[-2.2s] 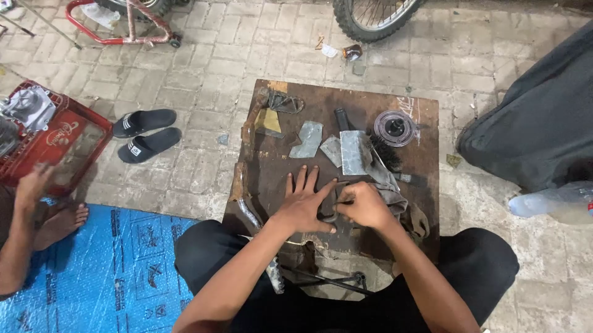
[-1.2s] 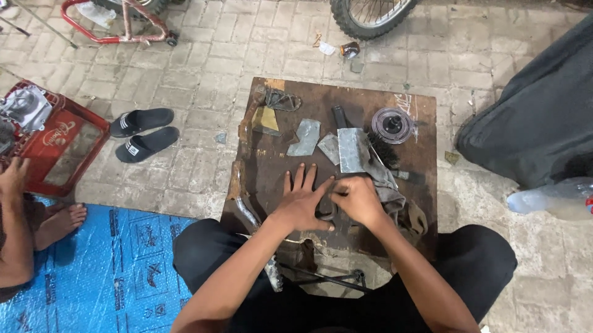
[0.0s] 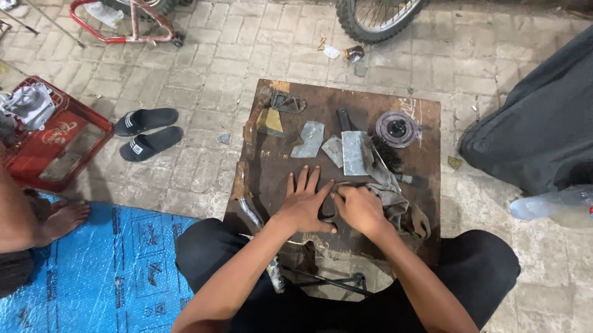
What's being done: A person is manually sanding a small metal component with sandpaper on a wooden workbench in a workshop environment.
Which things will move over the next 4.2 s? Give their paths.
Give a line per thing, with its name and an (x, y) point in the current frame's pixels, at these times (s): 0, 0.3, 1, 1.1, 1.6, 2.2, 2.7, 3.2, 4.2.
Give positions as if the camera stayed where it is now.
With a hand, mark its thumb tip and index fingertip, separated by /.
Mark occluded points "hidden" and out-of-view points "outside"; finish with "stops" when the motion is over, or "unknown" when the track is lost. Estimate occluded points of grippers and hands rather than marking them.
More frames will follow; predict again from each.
right hand: (336, 195)/(343, 209) (336, 193)/(344, 208) (335, 198)/(345, 212) (335, 189)/(342, 206) (336, 192)/(341, 205) (335, 206)/(340, 220) (336, 198)/(342, 214) stops

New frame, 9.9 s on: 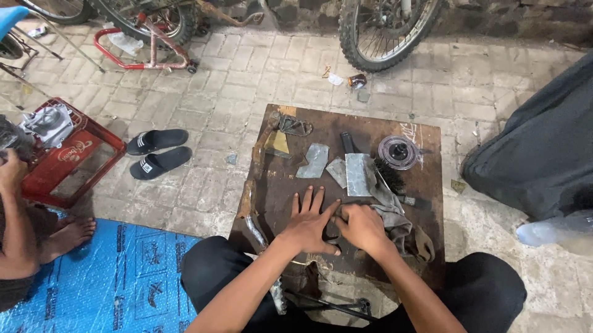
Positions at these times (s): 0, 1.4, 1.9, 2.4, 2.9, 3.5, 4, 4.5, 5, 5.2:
right hand: (339, 219)/(347, 231) (338, 219)/(346, 229) (340, 220)/(349, 232) (340, 215)/(347, 229) (341, 223)/(349, 237) (337, 217)/(344, 230) (339, 219)/(346, 230) (338, 223)/(345, 231) (347, 221)/(349, 217) (347, 227)/(343, 218)

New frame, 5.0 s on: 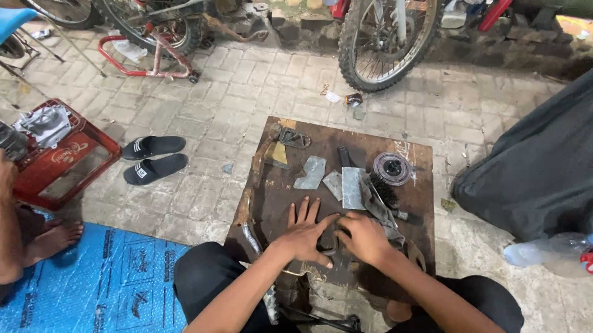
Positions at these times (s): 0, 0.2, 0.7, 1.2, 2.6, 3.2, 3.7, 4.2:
right hand: (340, 233)/(342, 229) (340, 238)/(336, 230) (336, 249)/(330, 241) (333, 232)/(335, 229) (328, 245)/(336, 243) (326, 240)/(335, 239) (325, 241)/(336, 221) (326, 239)/(333, 218)

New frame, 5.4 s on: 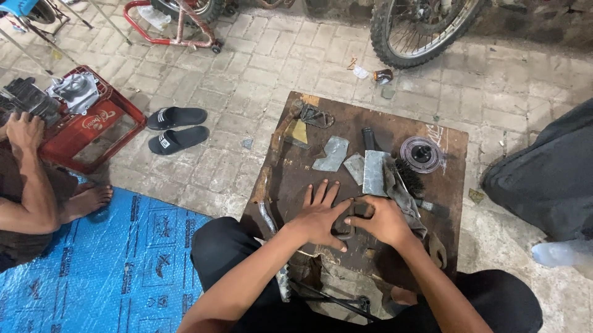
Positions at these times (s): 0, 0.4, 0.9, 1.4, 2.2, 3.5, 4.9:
left hand: (347, 251)/(350, 201) (347, 252)/(349, 201) (346, 252)/(350, 201) (345, 251)/(350, 200) (356, 214)/(358, 203) (348, 210)/(348, 211) (339, 217)/(341, 212)
right hand: (347, 222)/(354, 202) (347, 222)/(354, 202) (348, 228)/(355, 205) (350, 225)/(355, 222) (359, 211)/(360, 198) (355, 216)/(357, 203) (350, 224)/(354, 222)

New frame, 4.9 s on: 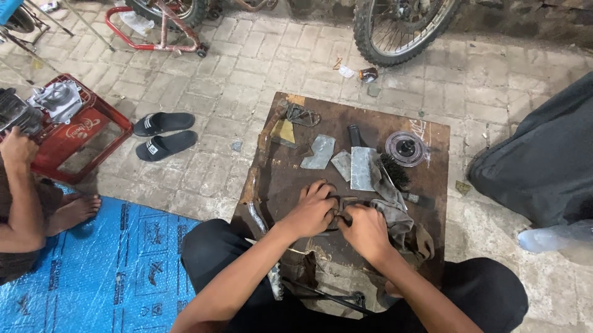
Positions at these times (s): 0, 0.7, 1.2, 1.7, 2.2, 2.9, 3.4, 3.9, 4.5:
left hand: (330, 213)/(332, 208) (331, 212)/(330, 209) (330, 211)/(335, 204) (329, 210)/(335, 205) (328, 209)/(334, 204) (328, 210)/(333, 204) (328, 212)/(332, 204) (329, 213)/(332, 204) (326, 213)/(336, 195)

